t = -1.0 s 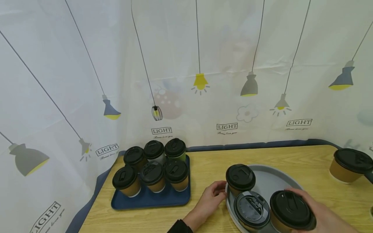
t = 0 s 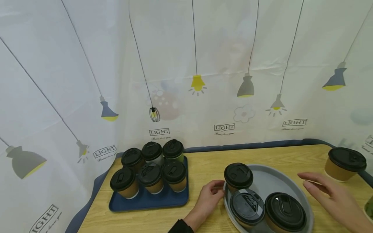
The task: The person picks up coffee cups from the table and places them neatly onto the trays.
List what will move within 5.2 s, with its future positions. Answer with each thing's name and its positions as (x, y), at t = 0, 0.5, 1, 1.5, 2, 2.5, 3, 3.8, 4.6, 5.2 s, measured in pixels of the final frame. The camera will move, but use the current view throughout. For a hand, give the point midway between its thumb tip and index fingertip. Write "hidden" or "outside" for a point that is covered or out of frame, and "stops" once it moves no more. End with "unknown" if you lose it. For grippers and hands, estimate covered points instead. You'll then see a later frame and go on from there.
brown paper coffee cup with black lid: (344, 164) (344, 164) (344, 164) (344, 164) (344, 164) (344, 164) (344, 164) (346, 163) (342, 160) (331, 160)
right hand: (296, 174) (316, 166) (325, 167) (321, 169) (321, 170) (332, 171) (339, 168) (337, 161) (334, 157) (317, 153)

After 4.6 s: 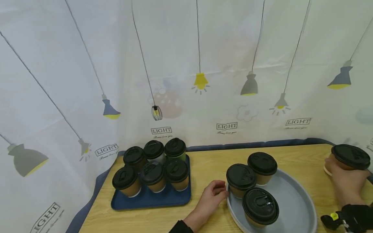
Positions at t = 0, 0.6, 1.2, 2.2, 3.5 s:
brown paper coffee cup with black lid: (348, 160) (337, 160) (320, 169) (299, 178) (292, 182)
right hand: (338, 157) (321, 152) (300, 163) (286, 173) (282, 178)

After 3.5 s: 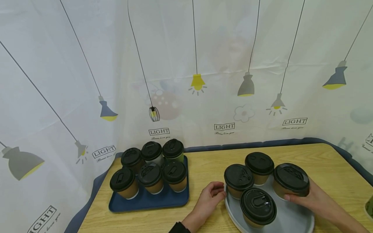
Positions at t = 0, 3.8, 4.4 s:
brown paper coffee cup with black lid: (290, 182) (269, 169) (269, 169)
green paper coffee cup with black lid: (369, 207) hidden (303, 187)

